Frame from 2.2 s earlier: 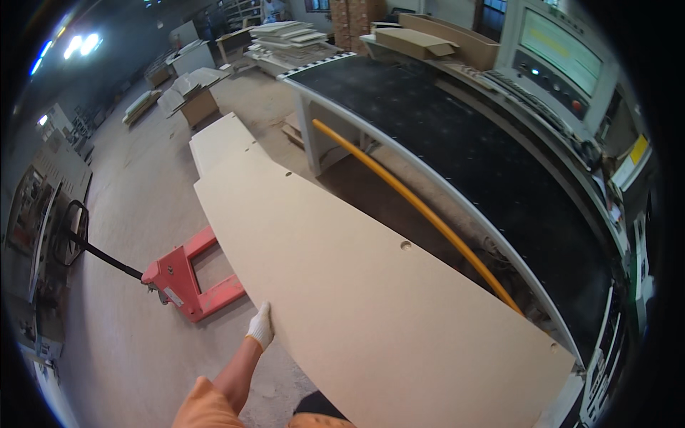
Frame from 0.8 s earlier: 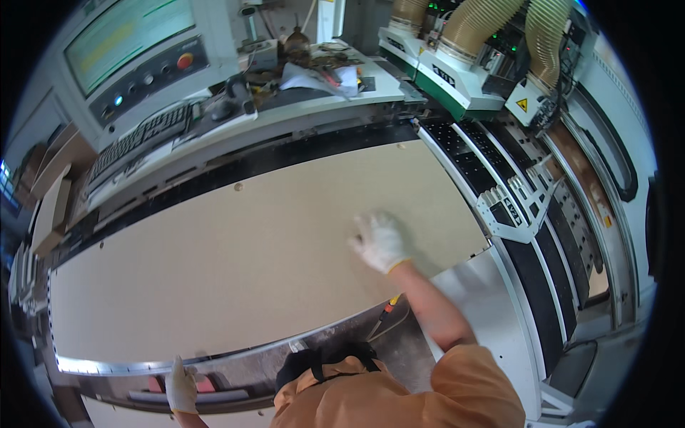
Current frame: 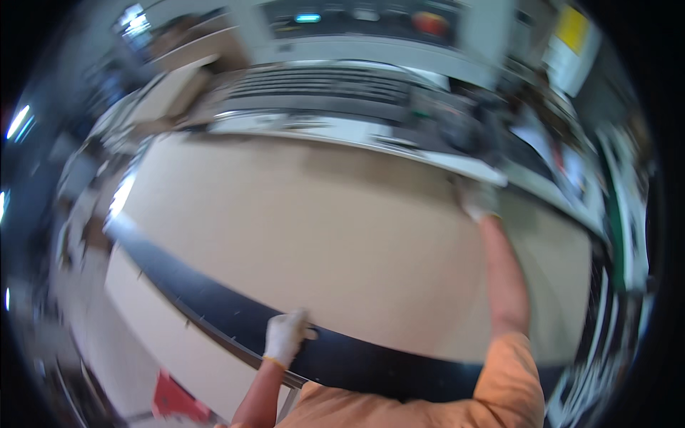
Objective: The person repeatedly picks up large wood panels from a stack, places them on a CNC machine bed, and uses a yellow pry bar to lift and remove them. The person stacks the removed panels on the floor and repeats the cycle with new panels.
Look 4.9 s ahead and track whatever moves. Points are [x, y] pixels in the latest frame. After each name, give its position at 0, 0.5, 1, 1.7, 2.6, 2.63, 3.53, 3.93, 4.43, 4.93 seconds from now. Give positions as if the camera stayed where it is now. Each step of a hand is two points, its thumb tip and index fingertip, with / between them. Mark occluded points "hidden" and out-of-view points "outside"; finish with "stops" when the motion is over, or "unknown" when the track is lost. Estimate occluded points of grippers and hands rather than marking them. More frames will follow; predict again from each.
large beige wood panel: [348, 235] [333, 233] [441, 269] [410, 247] [354, 208] [355, 208] [449, 260] stops
yellow air blow gun: [448, 402] [448, 402] [448, 402] [448, 402] [448, 402] [448, 402] [470, 384] [494, 405] outside outside
left hand: [302, 310]/[307, 328] [318, 312]/[325, 331] [311, 307]/[318, 323] [323, 311]/[327, 323] [344, 320]/[349, 327] [345, 323]/[348, 330] [341, 345]/[340, 349] [337, 345]/[340, 341] [330, 339]/[324, 338] [333, 346]/[335, 345]
right hand: [457, 182]/[460, 176] [455, 246]/[462, 218] [442, 363]/[468, 328] [440, 361]/[469, 331] [467, 340]/[485, 328] [470, 342]/[486, 330] [454, 378]/[450, 378] [482, 397]/[482, 399] outside outside

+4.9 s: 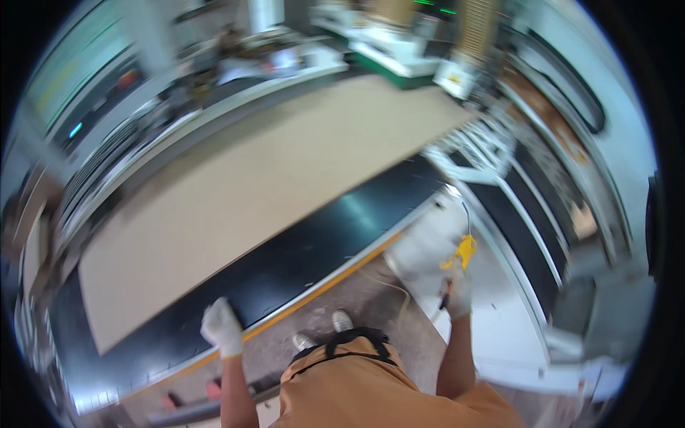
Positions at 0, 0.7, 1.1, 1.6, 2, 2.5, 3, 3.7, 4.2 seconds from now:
yellow air blow gun: [464, 253] [312, 314] [313, 318] [309, 325] [312, 324] [314, 318] [319, 317] [317, 325] [313, 335]
left hand: [220, 300]/[224, 300] [189, 302]/[202, 308] [214, 293]/[218, 305] [190, 306]/[202, 319] [199, 303]/[203, 314] [217, 295]/[223, 313] [216, 294]/[227, 310] [215, 294]/[223, 307] [207, 296]/[209, 310]
right hand: [457, 259]/[446, 262] [326, 329]/[323, 336] [325, 336]/[321, 336] [318, 344]/[316, 343] [319, 347]/[318, 345] [324, 340]/[322, 336] [325, 336]/[338, 338] [323, 344]/[341, 346] [332, 350]/[348, 343]

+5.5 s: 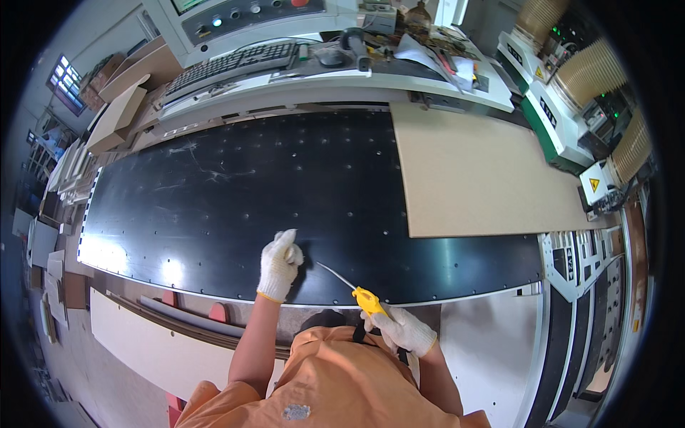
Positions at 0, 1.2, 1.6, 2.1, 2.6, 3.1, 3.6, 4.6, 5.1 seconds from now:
yellow air blow gun: [368, 302] [452, 255] [376, 272] [362, 267] [383, 257] [534, 340] [529, 272] [515, 250] [514, 250]
left hand: [290, 231]/[287, 245] [326, 194]/[318, 211] [248, 182]/[259, 201] [279, 187]/[273, 197] [291, 189]/[283, 199] [411, 257]/[391, 269] [412, 264]/[394, 274] stops
right hand: [375, 313]/[367, 320] [446, 262]/[453, 272] [379, 289]/[375, 290] [363, 281]/[358, 281] [387, 274]/[385, 281] [533, 333]/[521, 329] [521, 267]/[510, 272] [499, 258]/[518, 259] [498, 258]/[515, 259]

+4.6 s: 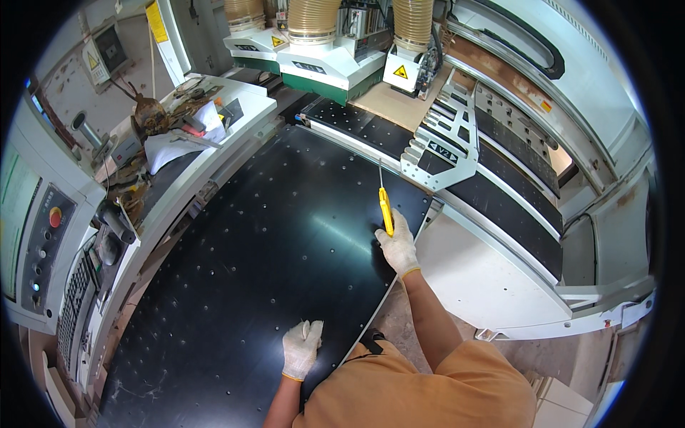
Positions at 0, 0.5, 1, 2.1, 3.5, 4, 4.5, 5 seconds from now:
yellow air blow gun: [385, 209] [385, 209] [385, 209] [386, 208] [410, 103] stops
left hand: [320, 322]/[317, 341] [319, 323]/[317, 341] [320, 322]/[317, 341] [319, 323]/[317, 341] [302, 318]/[309, 337] [305, 324]/[306, 340] [313, 318]/[313, 335] [312, 320]/[312, 335]
right hand: [380, 231]/[396, 211] [379, 231]/[393, 212] [379, 231]/[394, 212] [381, 230]/[394, 212] [415, 115]/[418, 114] [413, 114]/[417, 113] [413, 110]/[418, 111] [406, 110]/[412, 112]

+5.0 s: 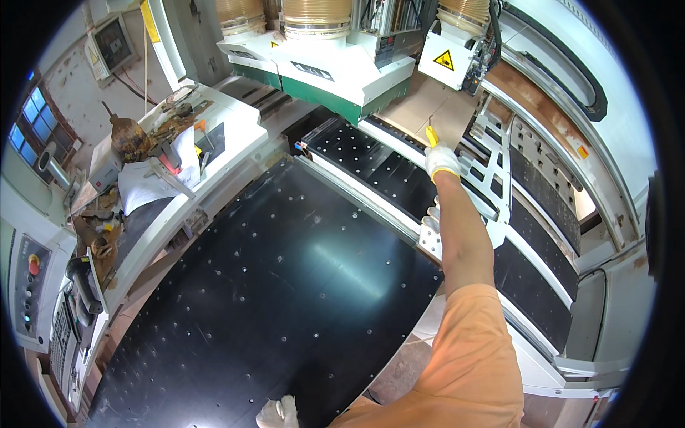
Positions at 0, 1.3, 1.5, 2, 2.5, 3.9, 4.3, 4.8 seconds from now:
large beige wood panel: [433, 109] [433, 109] [433, 109] [433, 109] [433, 109] [173, 380] [192, 387] outside
yellow air blow gun: [431, 136] [419, 143] [419, 142] [419, 143] [419, 145] hidden hidden hidden
left hand: [288, 399]/[287, 409] [289, 397]/[288, 405] [287, 396]/[283, 407] [284, 398]/[285, 409] [286, 397]/[286, 402] [172, 407]/[169, 404] [185, 426]/[185, 424] outside
right hand: [431, 149]/[438, 150] [421, 157]/[428, 157] [421, 157]/[428, 156] [420, 157]/[427, 157] [419, 159]/[427, 158] [417, 298]/[427, 282] [353, 230]/[366, 210] [419, 289]/[434, 267]

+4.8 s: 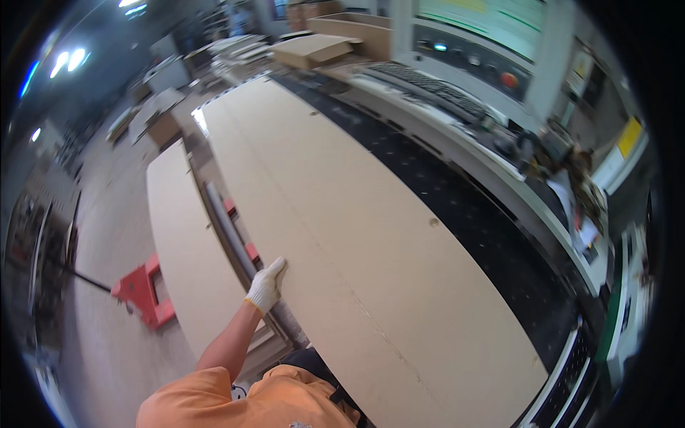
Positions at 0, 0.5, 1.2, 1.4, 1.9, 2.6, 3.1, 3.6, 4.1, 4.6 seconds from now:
large beige wood panel: [348, 246] [228, 289] [136, 413] outside outside outside [125, 419] stops
large beige wood panel: [187, 251] [187, 251] [187, 251] [187, 251] [187, 251] [187, 251] [187, 251] [218, 286] [204, 279] [219, 318]
left hand: [272, 258]/[280, 261] [211, 306]/[218, 307] [156, 427]/[162, 423] outside outside outside outside [203, 365]/[205, 373] [204, 375]/[215, 384] [175, 332]/[182, 331]
right hand: outside [501, 421]/[499, 415] [461, 352]/[458, 337] [372, 334]/[384, 323] [173, 378]/[195, 377] outside outside [262, 328]/[273, 315] [264, 353]/[272, 351] outside

